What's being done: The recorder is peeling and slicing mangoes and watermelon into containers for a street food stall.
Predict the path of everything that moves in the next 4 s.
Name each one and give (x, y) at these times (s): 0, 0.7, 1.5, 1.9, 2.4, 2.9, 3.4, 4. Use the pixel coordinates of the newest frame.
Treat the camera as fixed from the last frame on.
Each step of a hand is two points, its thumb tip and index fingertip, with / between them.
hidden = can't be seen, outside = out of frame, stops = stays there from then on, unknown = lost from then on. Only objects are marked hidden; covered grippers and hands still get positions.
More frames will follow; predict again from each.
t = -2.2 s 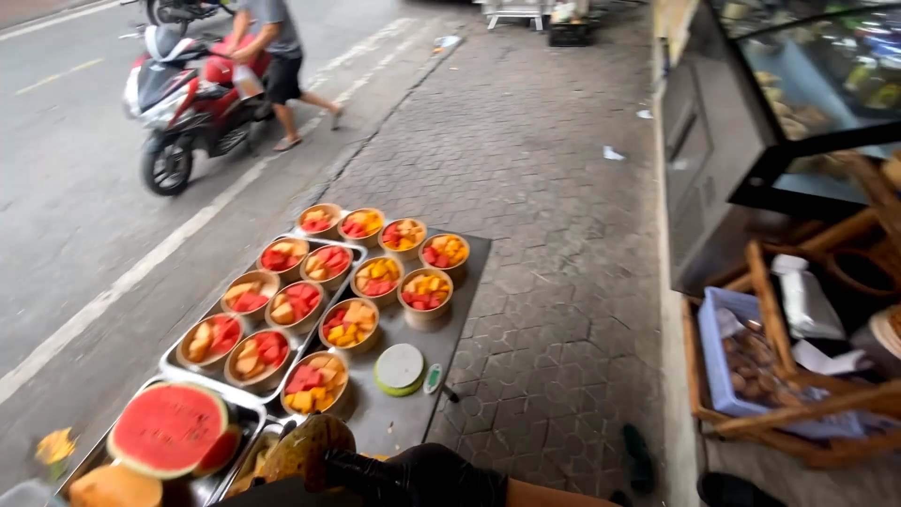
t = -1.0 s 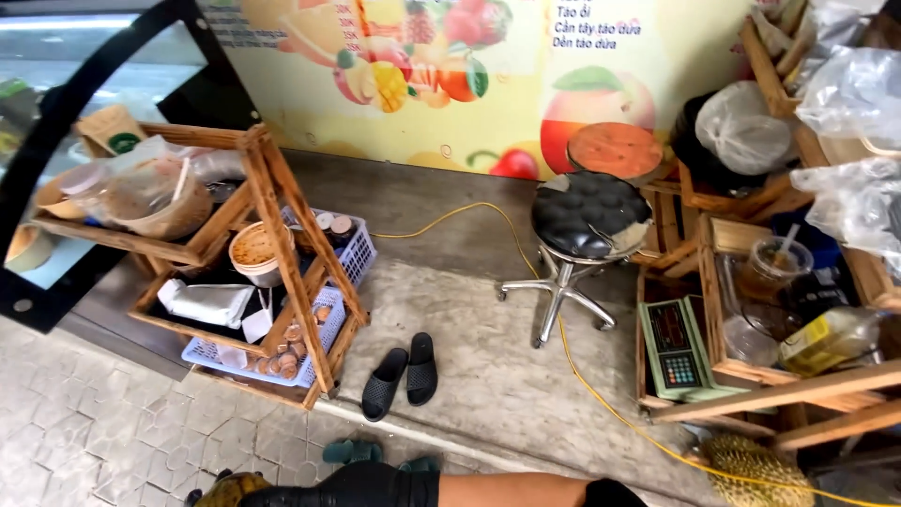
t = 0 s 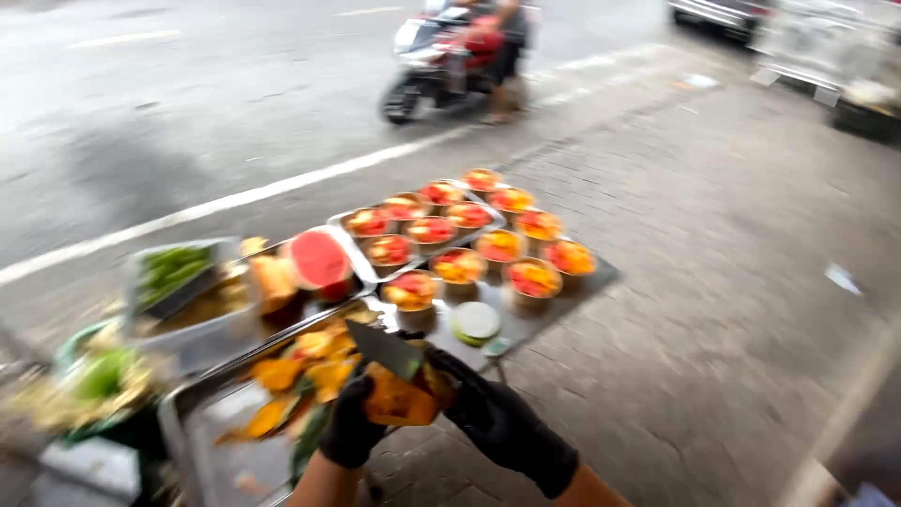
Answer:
partly peeled orange mango: (405, 392) (191, 485) (207, 482) (238, 392) (247, 391) (233, 402) (238, 411) (240, 426)
wide-bladed kitchen knife: (386, 349) (178, 428) (236, 398) (223, 420) (216, 412) (209, 420) (198, 427) (191, 413)
left hand: (345, 381)/(365, 340) outside/(183, 433) (234, 477)/(230, 441) (208, 409)/(237, 380) (212, 409)/(241, 379) (181, 423)/(225, 383) (183, 439)/(228, 397) (194, 453)/(224, 411)
right hand: (444, 410)/(433, 361) (260, 469)/(241, 425) (289, 406)/(297, 432) (283, 429)/(267, 378) (285, 415)/(254, 372) (281, 425)/(250, 382) (272, 431)/(241, 382) (264, 420)/(237, 375)

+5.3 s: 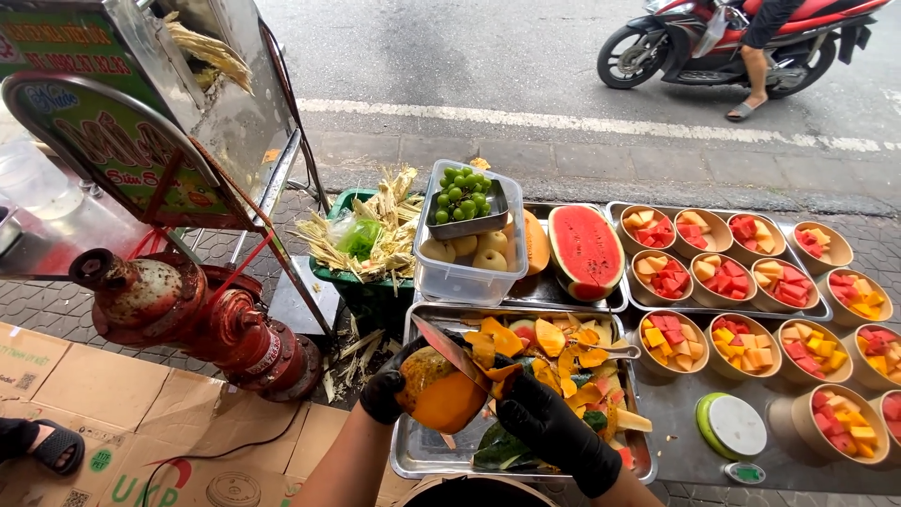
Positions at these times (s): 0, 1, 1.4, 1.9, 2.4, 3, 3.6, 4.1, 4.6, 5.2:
partly peeled orange mango: (442, 389) (447, 392) (434, 346) (453, 343) (449, 337) (441, 339) (428, 344) (424, 350) (423, 370) (426, 371)
wide-bladed kitchen knife: (449, 352) (452, 329) (533, 338) (447, 361) (436, 372) (422, 370) (418, 379) (408, 354) (414, 353) (440, 330)
left hand: (397, 375)/(448, 334) (405, 362)/(459, 334) (405, 345)/(437, 330) (413, 338)/(456, 321) (410, 340)/(450, 323) (405, 340)/(440, 327) (377, 339)/(421, 312) (381, 345)/(422, 327) (395, 350)/(436, 333) (393, 360)/(431, 348)
right hand: (505, 405)/(494, 386) (494, 386)/(489, 367) (540, 348)/(540, 377) (494, 408)/(491, 354) (486, 412)/(482, 347) (479, 417)/(473, 351) (478, 424)/(469, 348) (464, 406)/(462, 340) (473, 406)/(468, 334) (482, 384)/(466, 347)

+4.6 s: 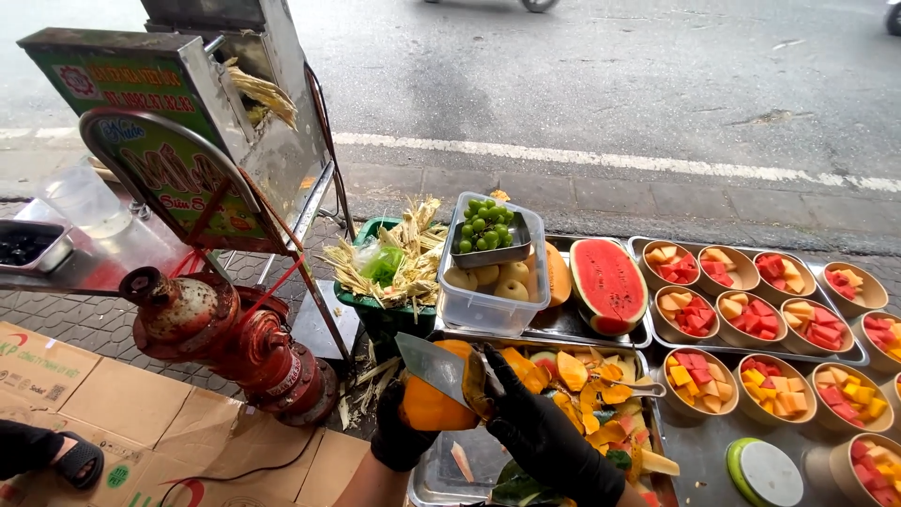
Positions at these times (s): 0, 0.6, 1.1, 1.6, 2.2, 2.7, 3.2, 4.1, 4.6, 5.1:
partly peeled orange mango: (442, 387) (444, 390) (451, 394) (445, 374) (460, 354) (461, 356) (450, 363) (449, 369) (439, 399) (436, 405)
wide-bladed kitchen knife: (435, 369) (461, 348) (490, 330) (506, 360) (448, 392) (435, 399) (429, 399) (430, 373) (436, 375) (442, 366)
left hand: (416, 366)/(456, 352) (413, 377)/(450, 367) (425, 377)/(461, 370) (412, 370)/(443, 351) (424, 372)/(462, 363) (426, 368)/(459, 360) (453, 371)/(463, 340) (413, 378)/(439, 343) (403, 374)/(427, 336) (389, 393)/(411, 354)
right hand: (493, 425)/(489, 353) (501, 404)/(486, 366) (519, 371)/(511, 379) (520, 417)/(518, 382) (496, 429)/(492, 369) (493, 435)/(490, 373) (486, 442)/(486, 374) (489, 426)/(479, 351) (494, 423)/(483, 366) (502, 428)/(486, 406)

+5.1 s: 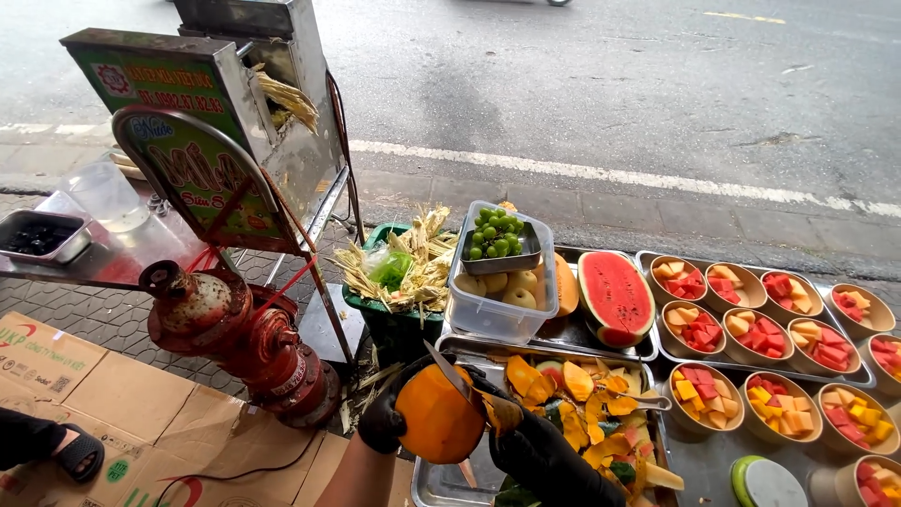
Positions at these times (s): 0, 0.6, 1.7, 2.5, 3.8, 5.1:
partly peeled orange mango: (441, 413) (439, 412) (447, 415) (455, 408) (464, 457) (474, 380)
wide-bladed kitchen knife: (449, 373) (447, 362) (426, 386) (496, 344) hidden (452, 428)
left hand: (395, 399)/(418, 361) (392, 397)/(413, 356) (412, 402)/(455, 373) (438, 395)/(473, 394) (450, 395)/(498, 417) (444, 369)/(491, 363)
right hand: (507, 438)/(491, 415) (506, 425)/(488, 406) (491, 441)/(483, 377) (533, 391)/(514, 423) (537, 380)/(533, 377) (509, 466)/(503, 404)

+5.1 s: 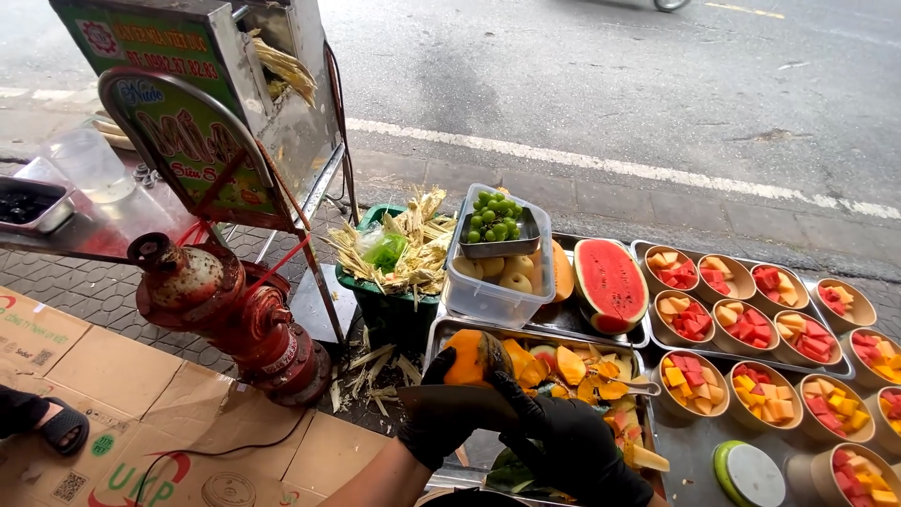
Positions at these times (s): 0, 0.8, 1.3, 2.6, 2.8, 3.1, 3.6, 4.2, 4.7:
partly peeled orange mango: (474, 361) (464, 353) (461, 350) (454, 376) (453, 374) (457, 373) (461, 389) (461, 346) (480, 349)
wide-bladed kitchen knife: (453, 406) (456, 389) (442, 381) (443, 355) (446, 340) (479, 314) (481, 324) (515, 362) (465, 390)
left hand: (445, 349)/(491, 345) (443, 352)/(467, 345) (427, 359)/(448, 350) (430, 392)/(451, 337) (429, 388)/(449, 330) (445, 390)/(481, 352) (434, 374)/(479, 368) (442, 343)/(471, 332) (450, 329)/(497, 328)
right hand: (507, 443)/(504, 384) (509, 430)/(511, 359) (495, 427)/(488, 359) (497, 407)/(486, 356) (496, 392)/(482, 358) (520, 370)/(501, 368) (519, 366)/(515, 375) (539, 384)/(538, 386) (523, 427)/(520, 371)

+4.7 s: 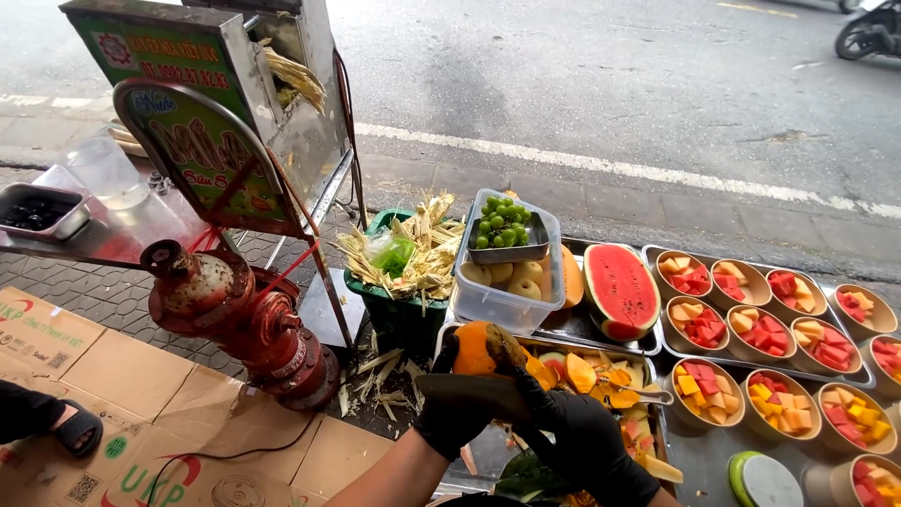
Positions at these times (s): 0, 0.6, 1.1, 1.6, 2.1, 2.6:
wide-bladed kitchen knife: (467, 393) (458, 382) (456, 398) (453, 386) (452, 394) (442, 388)
left hand: (453, 331)/(500, 330) (445, 347)/(490, 339) (449, 346)/(499, 342) (451, 347)/(492, 341) (448, 345)/(489, 336) (439, 345)/(473, 330)
right hand: (526, 431)/(523, 374) (516, 422)/(510, 374) (522, 416)/(516, 368) (512, 418)/(511, 388) (517, 424)/(505, 369) (507, 434)/(504, 404)

